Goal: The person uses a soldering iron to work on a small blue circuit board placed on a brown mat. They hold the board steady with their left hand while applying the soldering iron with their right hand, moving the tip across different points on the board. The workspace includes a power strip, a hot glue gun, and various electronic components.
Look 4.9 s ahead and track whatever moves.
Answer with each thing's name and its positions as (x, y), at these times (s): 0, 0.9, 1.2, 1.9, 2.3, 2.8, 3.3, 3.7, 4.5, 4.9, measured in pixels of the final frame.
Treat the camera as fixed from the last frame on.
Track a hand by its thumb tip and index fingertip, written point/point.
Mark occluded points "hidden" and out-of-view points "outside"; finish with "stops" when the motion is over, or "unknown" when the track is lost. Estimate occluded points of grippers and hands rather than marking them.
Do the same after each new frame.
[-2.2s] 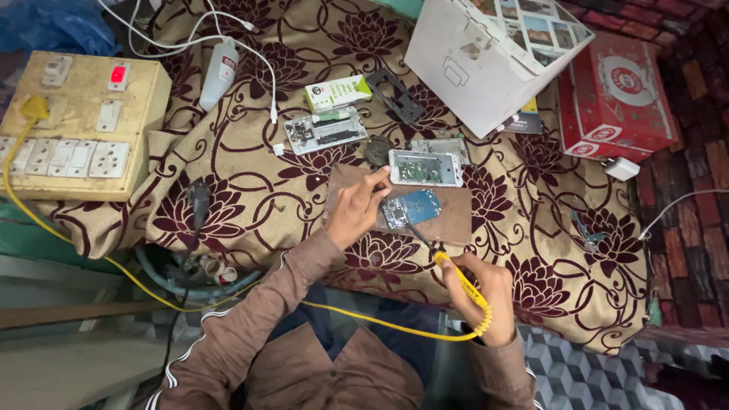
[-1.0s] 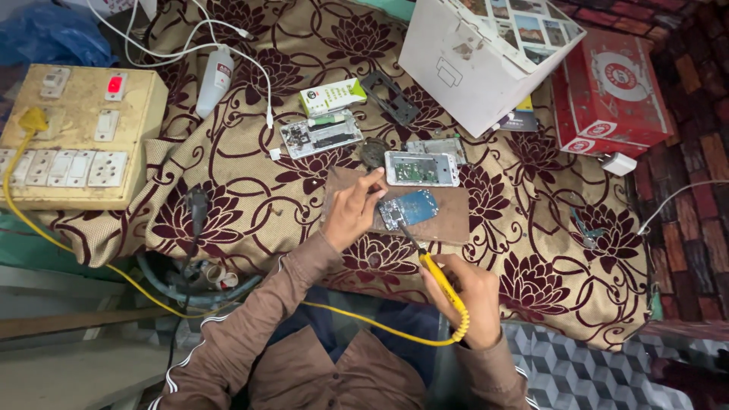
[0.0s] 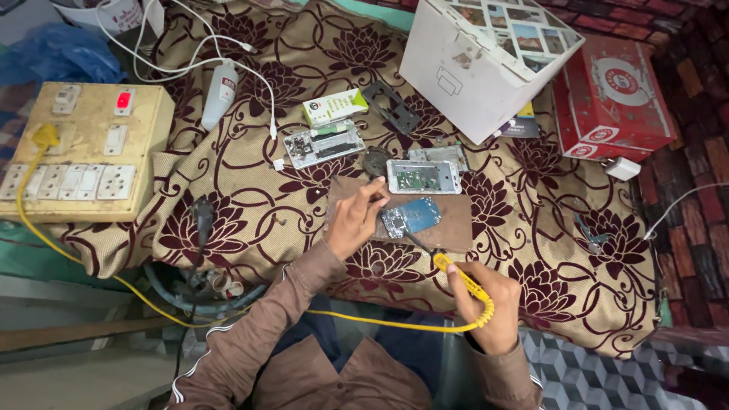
right hand: (453, 267)/(457, 268) (445, 279)/(445, 274) (454, 268)/(454, 270) (455, 271)/(456, 268) (455, 271)/(457, 268) (453, 273)/(456, 270) (452, 273)/(454, 272) (458, 267)/(459, 275) (461, 262)/(461, 275) (464, 261)/(463, 276)

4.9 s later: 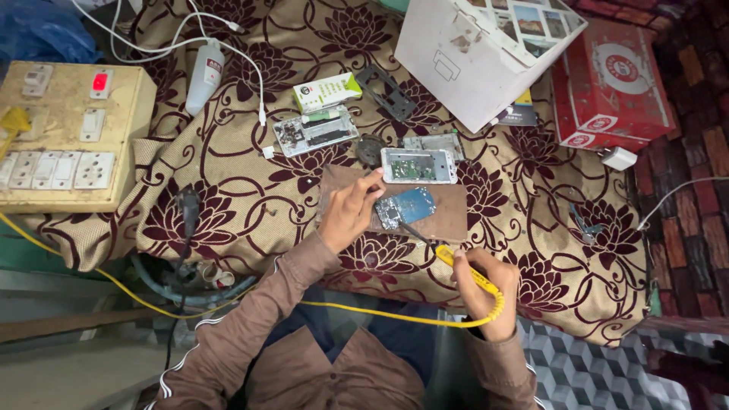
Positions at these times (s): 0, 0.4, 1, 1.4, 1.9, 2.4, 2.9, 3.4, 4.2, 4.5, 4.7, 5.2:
right hand: (459, 252)/(458, 267) (448, 265)/(452, 264) (461, 251)/(461, 265) (445, 263)/(449, 264) stops

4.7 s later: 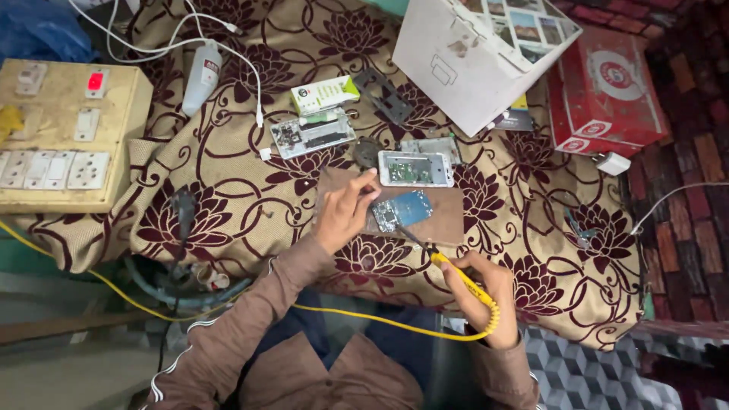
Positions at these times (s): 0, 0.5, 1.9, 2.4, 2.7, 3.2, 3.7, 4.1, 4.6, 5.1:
left hand: (371, 195)/(372, 169) (371, 194)/(372, 169) (373, 191)/(373, 165) (377, 193)/(383, 164) (375, 192)/(381, 171) (380, 190)/(386, 164) (382, 187)/(389, 160) (381, 190)/(390, 164) (380, 190)/(388, 167) (380, 190)/(383, 165)

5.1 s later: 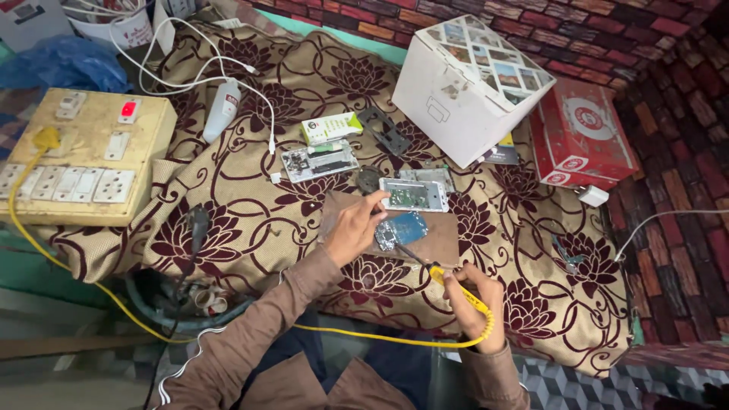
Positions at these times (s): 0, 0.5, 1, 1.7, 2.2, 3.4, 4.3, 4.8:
yellow soldering iron: (447, 280) (447, 279) (449, 275) (453, 271) (454, 268) (442, 252) (448, 244) (450, 243)
left hand: (383, 214)/(386, 191) (381, 216)/(383, 195) (375, 213)/(374, 192) (372, 217)/(369, 199) (371, 219)/(368, 201) (368, 220)/(371, 200) (368, 220)/(377, 196) (369, 220)/(373, 188)
right hand: (448, 275)/(451, 289) (446, 274)/(451, 286) (448, 271)/(449, 268) (458, 266)/(457, 272) (459, 261)/(457, 271) (439, 252)/(442, 253) (449, 242)/(453, 252) (449, 237)/(454, 249)

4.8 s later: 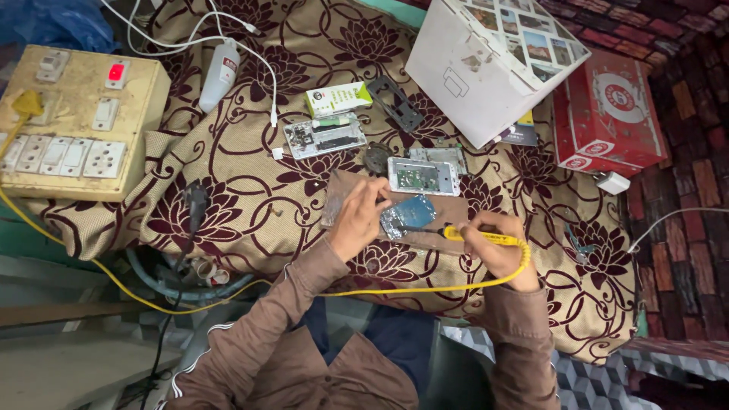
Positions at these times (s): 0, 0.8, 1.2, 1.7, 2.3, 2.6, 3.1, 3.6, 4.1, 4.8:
yellow soldering iron: (462, 235) (462, 237) (460, 243) (462, 240) (463, 244) (456, 247) (464, 255) (461, 260) (462, 261) (453, 252)
right hand: (463, 228)/(467, 241) (462, 228)/(466, 242) (458, 242)/(463, 250) (461, 231)/(464, 247) (465, 234)/(466, 251) (455, 245)/(457, 253) (460, 259)/(465, 250) (463, 269)/(465, 254) (467, 260)/(465, 267) (454, 256)/(459, 256)

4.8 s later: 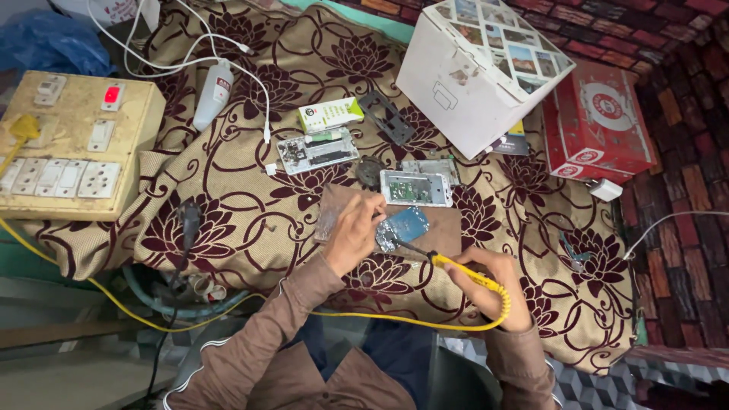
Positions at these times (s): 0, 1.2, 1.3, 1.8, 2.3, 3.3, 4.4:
yellow soldering iron: (449, 264) (460, 248) (457, 248) (454, 256) (457, 260) (451, 259) (454, 269)
right hand: (450, 269)/(455, 268) (463, 235)/(470, 258) (463, 237)/(465, 258) (453, 255)/(460, 265) (459, 260)/(461, 268) (452, 260)/(454, 269) (456, 271)/(458, 280)

